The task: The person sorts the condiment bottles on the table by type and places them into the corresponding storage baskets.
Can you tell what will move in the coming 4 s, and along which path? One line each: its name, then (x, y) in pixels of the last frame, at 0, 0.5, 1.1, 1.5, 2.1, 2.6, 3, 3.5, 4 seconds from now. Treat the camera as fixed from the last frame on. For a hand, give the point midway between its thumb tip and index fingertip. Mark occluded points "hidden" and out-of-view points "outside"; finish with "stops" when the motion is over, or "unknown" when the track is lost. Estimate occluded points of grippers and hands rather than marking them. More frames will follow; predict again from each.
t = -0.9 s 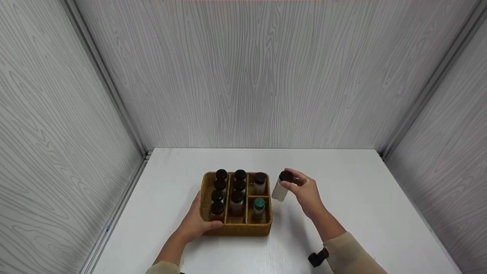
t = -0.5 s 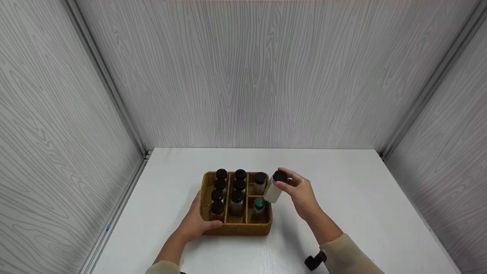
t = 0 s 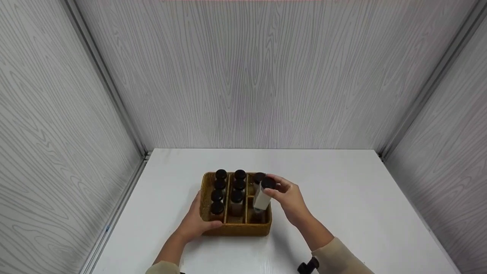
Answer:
black-capped bottle of white powder: (264, 194) (253, 203) (243, 208) (240, 208) (238, 209) stops
right hand: (261, 180) (250, 187) (239, 195) (236, 195) (233, 198) (232, 199) (231, 201) stops

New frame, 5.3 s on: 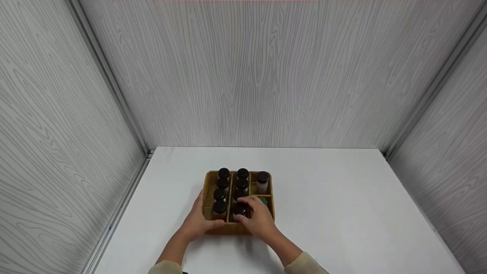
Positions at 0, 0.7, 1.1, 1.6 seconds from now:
right hand: (233, 203) (242, 202) (258, 200) (284, 207)

